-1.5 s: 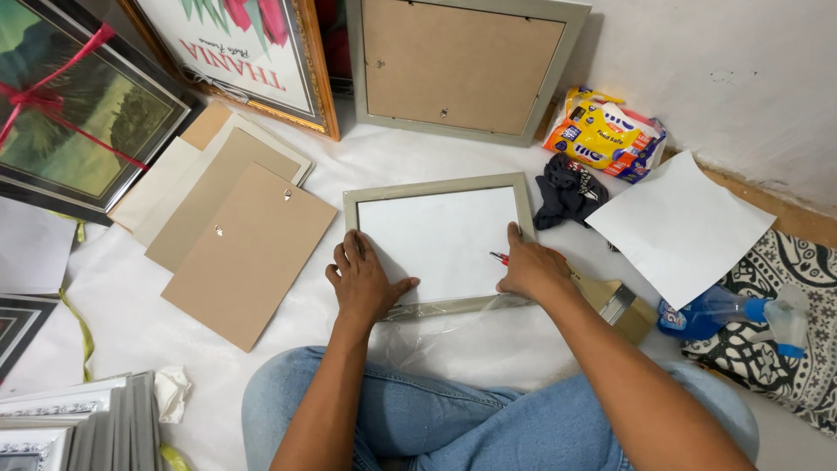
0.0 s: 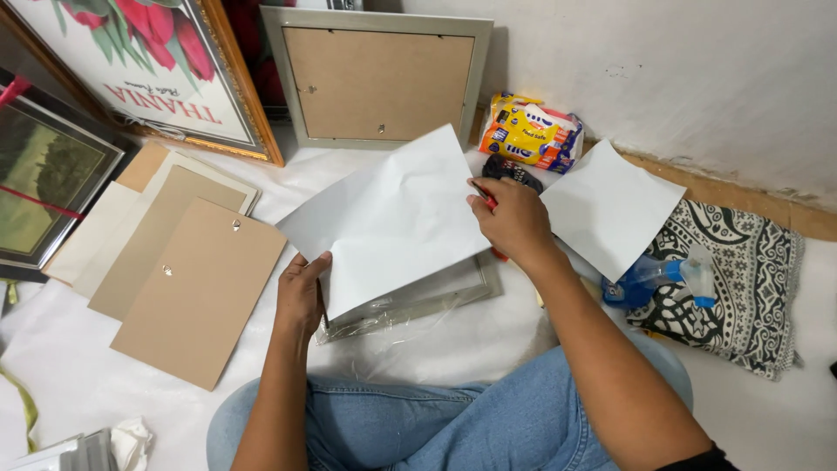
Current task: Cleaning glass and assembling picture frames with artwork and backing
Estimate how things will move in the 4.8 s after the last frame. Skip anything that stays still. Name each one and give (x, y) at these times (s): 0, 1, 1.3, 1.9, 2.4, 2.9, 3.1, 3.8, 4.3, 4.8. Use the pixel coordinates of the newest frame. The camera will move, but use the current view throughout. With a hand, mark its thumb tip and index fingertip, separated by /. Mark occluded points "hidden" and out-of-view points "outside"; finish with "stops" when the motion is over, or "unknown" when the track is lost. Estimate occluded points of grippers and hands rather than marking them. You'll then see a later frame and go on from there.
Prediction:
white paper sheet: (388, 220) (606, 141) (608, 186) (603, 204) stops
red utility knife: (489, 204) (645, 203) (662, 192) (483, 332) (490, 343) (507, 356) stops
grey picture frame with glass: (399, 268) (399, 268) (399, 268) (397, 261) (400, 259) (403, 256) (402, 255) (401, 250) (409, 249) (409, 249)
paintbrush with orange-tipped handle: (550, 282) (550, 282) (550, 282) (550, 282) (550, 282) (546, 281) (545, 280) (541, 279) (530, 247) (332, 236)
left hand: (326, 255)/(325, 248) (329, 245)/(339, 236) (321, 250)/(335, 238) (306, 256)/(290, 261) (310, 258)/(294, 263) (319, 268)/(306, 277) (320, 271)/(309, 280) (321, 268)/(305, 274) (314, 263)/(291, 264) (304, 261)/(289, 259)
right hand: (472, 202)/(473, 193) (635, 186)/(658, 180) (648, 204)/(712, 182) (473, 350)/(471, 338) (497, 360)/(493, 342) (490, 252)/(496, 245) (480, 251)/(487, 245) (517, 268)/(525, 250) (520, 213)/(532, 198) (362, 219)/(362, 209)

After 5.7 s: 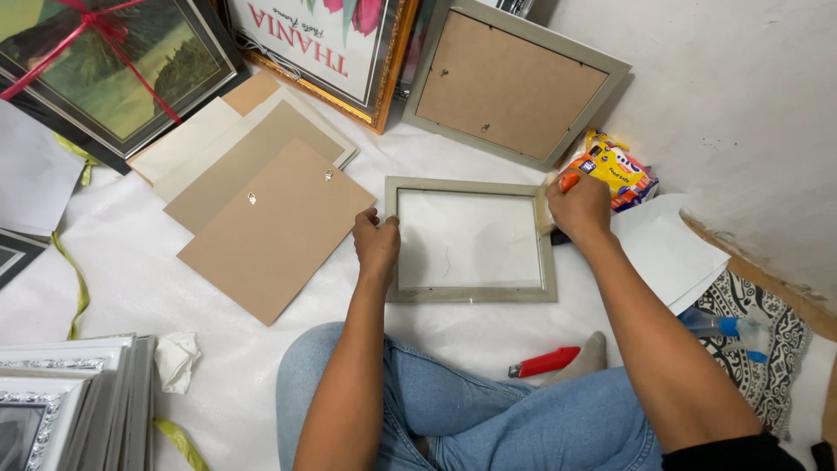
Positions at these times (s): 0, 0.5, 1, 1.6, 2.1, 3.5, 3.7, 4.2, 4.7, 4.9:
paintbrush with orange-tipped handle: (552, 200) (530, 198) (661, 292) (729, 395) (641, 355) (556, 209) (526, 222) (483, 221) (563, 201) (563, 208)
left hand: (393, 220)/(374, 213) (433, 235)/(421, 225) (518, 352)/(512, 347) (512, 347)/(507, 352) (521, 364)/(514, 352) (417, 221)/(381, 209) (416, 220)/(380, 209) (410, 228)/(381, 215) (417, 230)/(383, 215) (416, 229)/(383, 214)
right hand: (553, 188)/(554, 193) (540, 196)/(535, 190) (662, 280)/(660, 268) (688, 336)/(680, 320) (616, 313)/(612, 306) (549, 217)/(545, 210) (527, 221)/(522, 219) (479, 225)/(473, 217) (561, 206)/(561, 202) (566, 204)/(565, 208)

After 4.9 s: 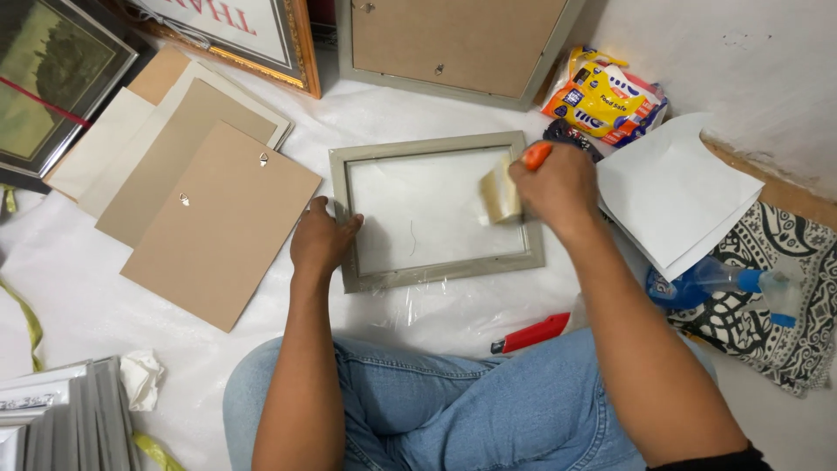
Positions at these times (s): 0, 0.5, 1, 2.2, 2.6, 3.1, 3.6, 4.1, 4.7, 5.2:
paintbrush with orange-tipped handle: (513, 182) (425, 202) (433, 199) (532, 157) (532, 168) (521, 199) (497, 231) (474, 225) (474, 147) (453, 172)
right hand: (523, 171)/(524, 174) (445, 195)/(438, 184) (455, 188)/(450, 177) (536, 156)/(533, 149) (542, 166)/(538, 161) (524, 175)/(523, 172) (517, 229)/(503, 221) (484, 216)/(476, 210) (473, 171)/(465, 161) (456, 173)/(451, 170)

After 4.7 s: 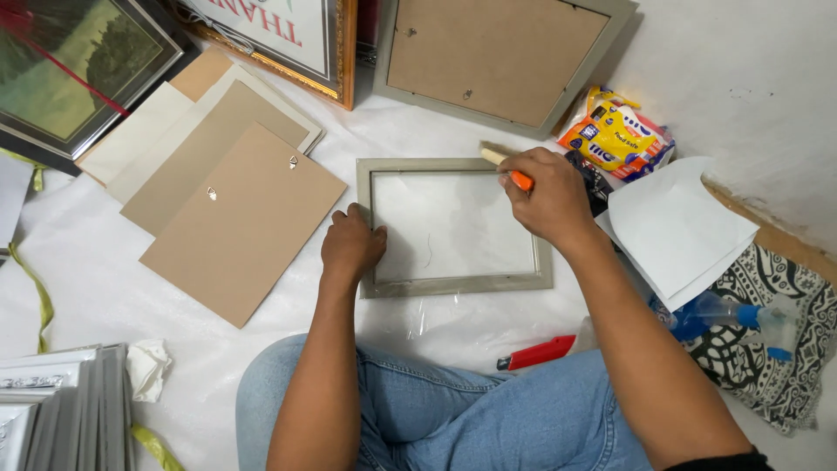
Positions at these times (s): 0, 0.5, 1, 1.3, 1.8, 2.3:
paintbrush with orange-tipped handle: (506, 165) (485, 186) (466, 192) (479, 186) (486, 196) (523, 202)
left hand: (383, 233)/(354, 214) (377, 232)/(356, 219) (374, 234)/(356, 218) stops
right hand: (503, 187)/(496, 178) (487, 188)/(483, 184) (472, 194)/(466, 191) (482, 186)/(478, 185) (499, 198)/(493, 191) (530, 202)/(525, 195)

